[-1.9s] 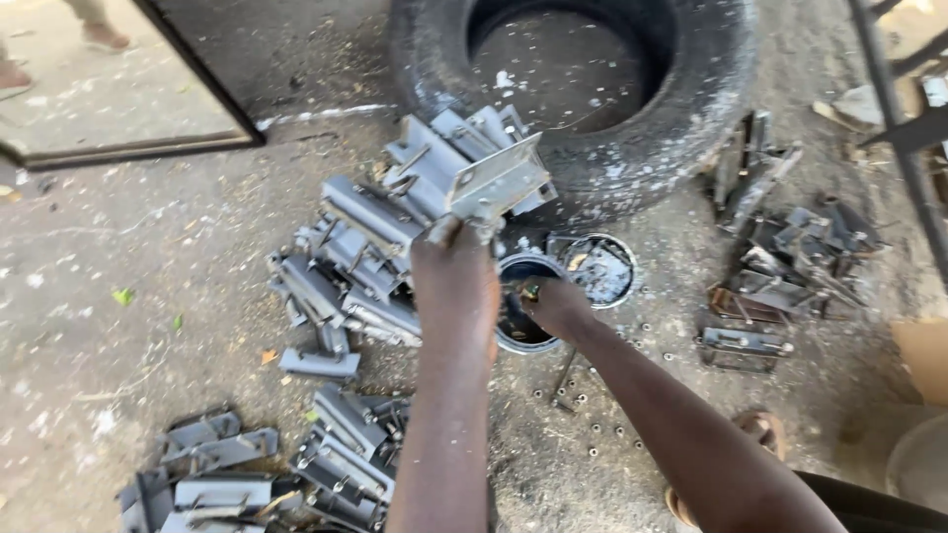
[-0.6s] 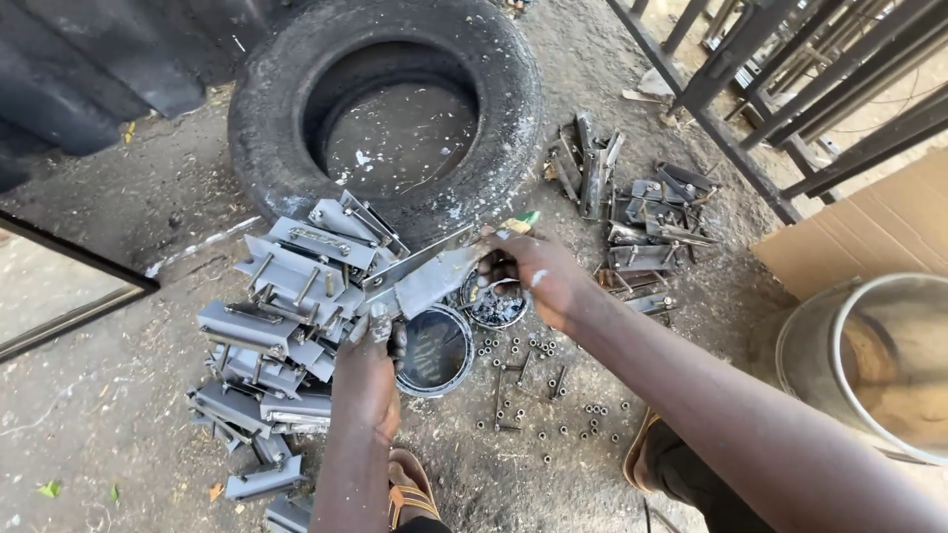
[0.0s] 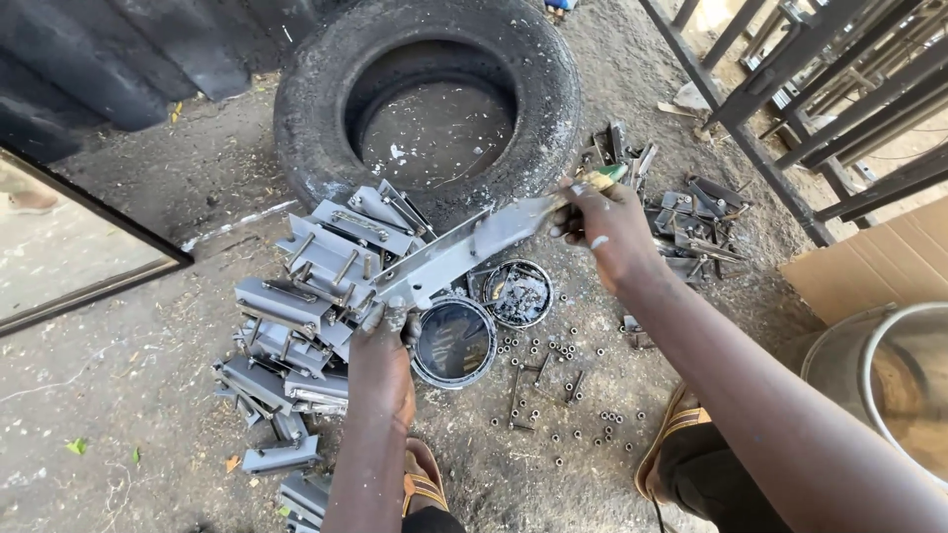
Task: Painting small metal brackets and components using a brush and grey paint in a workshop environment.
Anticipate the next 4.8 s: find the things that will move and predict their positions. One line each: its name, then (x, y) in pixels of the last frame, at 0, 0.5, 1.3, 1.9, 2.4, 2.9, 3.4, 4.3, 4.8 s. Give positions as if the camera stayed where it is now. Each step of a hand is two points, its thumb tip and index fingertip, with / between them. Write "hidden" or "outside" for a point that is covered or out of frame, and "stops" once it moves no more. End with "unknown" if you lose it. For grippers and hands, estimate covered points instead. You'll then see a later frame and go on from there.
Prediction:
grey angle bracket with holes: (430, 266) (422, 267) (429, 274) (419, 285) (428, 287) (440, 284) (416, 288) (411, 252) (414, 251)
paintbrush with green-tipped handle: (551, 201) (537, 215) (498, 233) (459, 266) (459, 267) (453, 256) (431, 279) (551, 174) (537, 170)
left hand: (395, 310)/(414, 307) (375, 316)/(380, 300) (389, 326)/(395, 304) (388, 328)/(410, 329) (397, 329)/(423, 337) (398, 326)/(424, 337) (388, 322)/(415, 332) (365, 307)/(391, 301) (397, 300)/(420, 304)
right hand: (565, 194)/(557, 205) (548, 196)/(544, 213) (510, 220)/(503, 222) (490, 263)/(470, 253) (477, 281)/(452, 273) (469, 274)/(448, 266) (455, 288)/(430, 277) (548, 208)/(539, 191) (545, 208)/(529, 189)

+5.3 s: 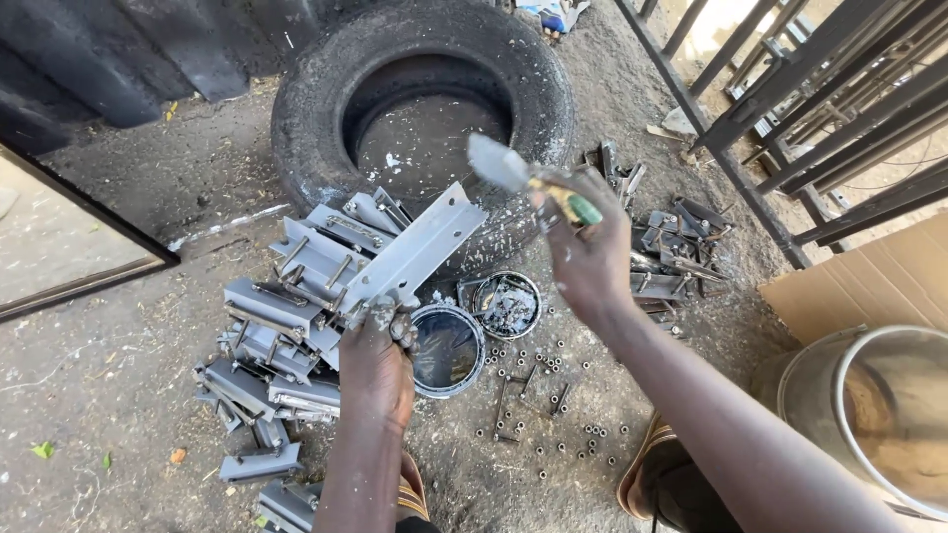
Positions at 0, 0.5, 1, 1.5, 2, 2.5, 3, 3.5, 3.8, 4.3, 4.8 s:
grey angle bracket with holes: (415, 252) (423, 252) (422, 250) (417, 257) (414, 254) (416, 254) (436, 261) (428, 249) (455, 272) (471, 282) (417, 269)
paintbrush with green-tipped handle: (533, 182) (528, 210) (514, 241) (491, 264) (488, 269) (520, 226) (481, 265) (529, 219) (610, 169) (519, 227) (603, 205)
left hand: (392, 304)/(403, 301) (401, 295)/(410, 299) (395, 292)/(412, 295) (385, 305)/(388, 272) (385, 304)/(387, 273) (383, 292)/(390, 276) (399, 313)/(404, 287) (387, 313)/(393, 282) (392, 328)/(391, 287) (406, 331)/(405, 298) (371, 322)/(364, 304)
right hand: (545, 224)/(533, 200) (538, 216)/(524, 207) (528, 239)/(512, 232) (517, 273)/(503, 270) (513, 280)/(496, 270) (534, 242)/(524, 230) (502, 269)/(485, 254) (543, 218)/(534, 211) (620, 164)/(608, 177) (535, 208)/(527, 231) (597, 205)/(599, 212)

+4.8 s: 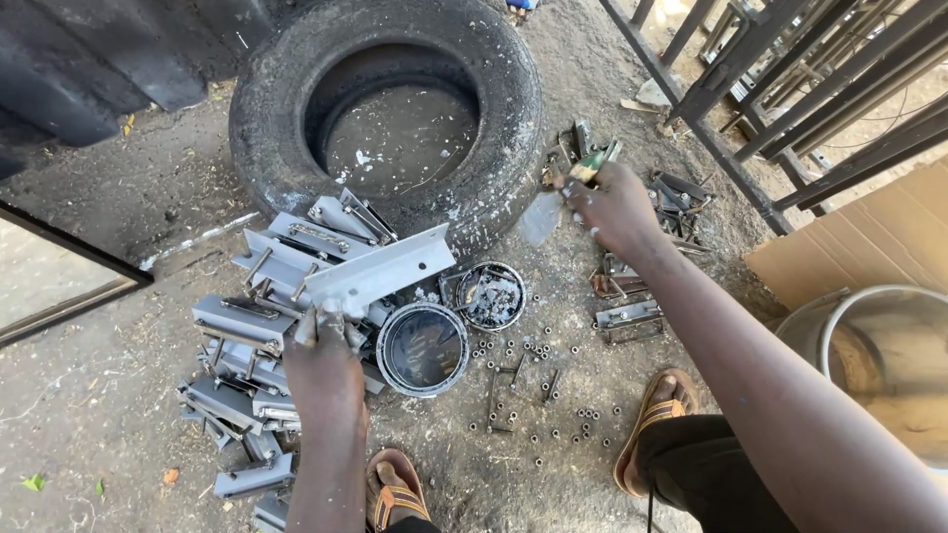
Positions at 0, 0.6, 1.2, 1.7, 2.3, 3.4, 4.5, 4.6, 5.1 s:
grey angle bracket with holes: (379, 272) (391, 269) (395, 276) (425, 259) (498, 290) (479, 332) (480, 308) (478, 292) (487, 261)
paintbrush with green-tipped handle: (567, 190) (545, 267) (523, 277) stops
square U-bolt with silvery bar: (535, 382) (535, 382) (535, 382) (542, 351) (613, 220) (560, 227) (572, 219) (573, 234) (533, 258)
left hand: (334, 332)/(327, 313) (342, 347)/(345, 333) (357, 340)/(342, 316) (390, 290)/(376, 273) (422, 328)/(434, 295) (466, 353)/(464, 332) (469, 363)/(472, 349) (480, 351)/(477, 338) (489, 335)/(482, 323)
right hand: (562, 190)/(565, 196) (549, 256)/(556, 258) (530, 345)/(535, 350) (538, 352)/(535, 354) (630, 211)/(597, 232) (555, 258)/(575, 249) (567, 215)/(568, 244) (564, 211)/(559, 235) (528, 227)/(524, 264)

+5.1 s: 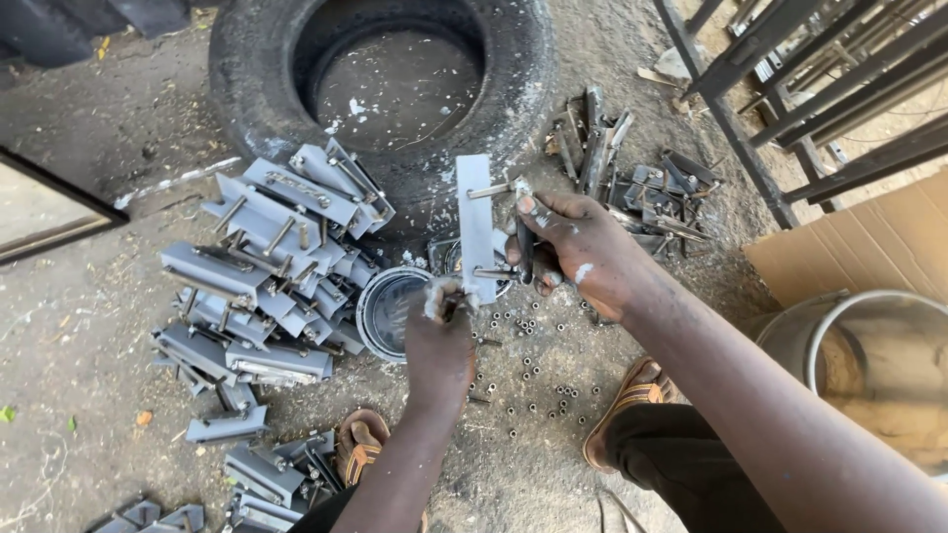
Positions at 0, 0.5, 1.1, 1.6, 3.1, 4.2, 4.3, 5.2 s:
grey angle bracket with holes: (476, 230) (478, 225) (484, 230) (480, 235) (391, 198) (453, 185) (458, 185) (477, 184)
square U-bolt with silvery bar: (523, 231) (529, 225) (530, 222) (525, 228) (379, 198) (432, 183) (438, 184) (459, 185)
square U-bolt with dark bar: (480, 370) (480, 370) (480, 370) (480, 370) (480, 370) (593, 219) (587, 208) (542, 187)
left hand: (470, 308)/(465, 295) (467, 316)/(461, 290) (465, 323)/(457, 295) (459, 327)/(451, 296) (399, 272)/(405, 253) (447, 266)/(447, 247) (450, 268)/(451, 250) (454, 276)/(456, 254)
right hand: (521, 197)/(513, 237) (531, 190)/(522, 226) (535, 190)/(519, 215) (527, 200)/(512, 221) (514, 302)/(526, 304) (606, 176)/(586, 182) (603, 184)/(580, 189) (547, 192)/(527, 214)

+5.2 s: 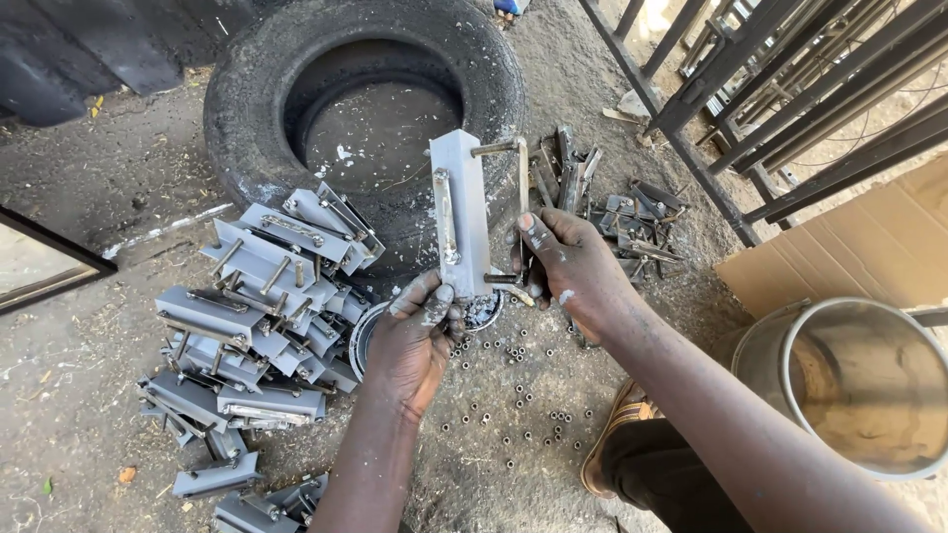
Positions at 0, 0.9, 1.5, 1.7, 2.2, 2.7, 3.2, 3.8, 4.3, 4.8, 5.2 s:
grey angle bracket with holes: (462, 215) (471, 218) (494, 230) (505, 234) (520, 233) (501, 227) (412, 231) (436, 236) (490, 243) (488, 235) (475, 252)
square U-bolt with silvery bar: (446, 216) (453, 219) (480, 228) (492, 232) (505, 235) (488, 229) (407, 229) (433, 236) (495, 236) (497, 227) (490, 242)
square U-bolt with dark bar: (521, 212) (531, 215) (559, 232) (566, 238) (568, 233) (527, 227) (436, 226) (456, 219) (517, 287) (506, 239) (504, 254)
left hand: (445, 301)/(446, 280) (451, 300)/(452, 281) (467, 309)/(471, 289) (475, 312)/(480, 293) (489, 317)/(497, 298) (483, 312)/(488, 289) (415, 301)/(414, 285) (433, 312)/(433, 296) (472, 320)/(471, 307) (443, 297)/(423, 287) (451, 337)/(438, 306)
right hand: (527, 217)/(510, 238) (532, 212)/(515, 227) (553, 203)/(569, 159) (548, 199)/(556, 162) (574, 172)/(573, 152) (583, 179)/(565, 165) (528, 236)/(528, 242) (473, 270)/(478, 251) (480, 259)/(483, 257) (506, 250)/(496, 240) (501, 261)/(489, 253)

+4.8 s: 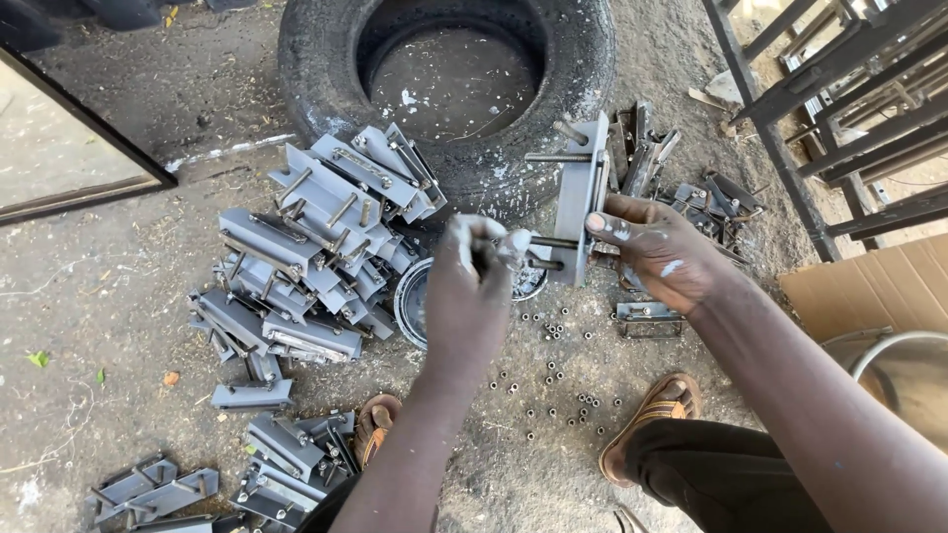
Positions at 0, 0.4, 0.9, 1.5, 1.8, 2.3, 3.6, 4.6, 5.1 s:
grey angle bracket with holes: (581, 200) (566, 215) (545, 243) (450, 233) (438, 239) (470, 209) (544, 246) (371, 170) (357, 168)
paintbrush with green-tipped handle: (634, 247) (634, 247) (634, 247) (634, 247) (553, 158) (669, 118) (664, 226) (207, 243) (240, 258)
square U-bolt with silvery bar: (592, 192) (585, 208) (546, 234) (460, 238) (433, 222) (472, 196) (528, 221) (352, 142) (340, 137)
square U-bolt with dark bar: (598, 207) (591, 224) (561, 233) (467, 244) (456, 250) (491, 223) (550, 227) (380, 200) (371, 195)
left hand: (531, 257)/(508, 243) (528, 301)/(516, 266) (524, 282)/(518, 286) (422, 241)/(433, 278) (415, 250)/(433, 279) (448, 234)/(467, 240) (512, 296)/(513, 293) (346, 205)/(373, 196) (339, 199)/(370, 211)
right hand: (600, 219)/(587, 207) (592, 230)/(577, 220) (576, 241)/(558, 247) (562, 290)/(567, 285) (565, 274)/(572, 267) (599, 189)/(605, 193) (733, 189)/(718, 210) (422, 290)/(431, 284) (429, 301)/(428, 290)

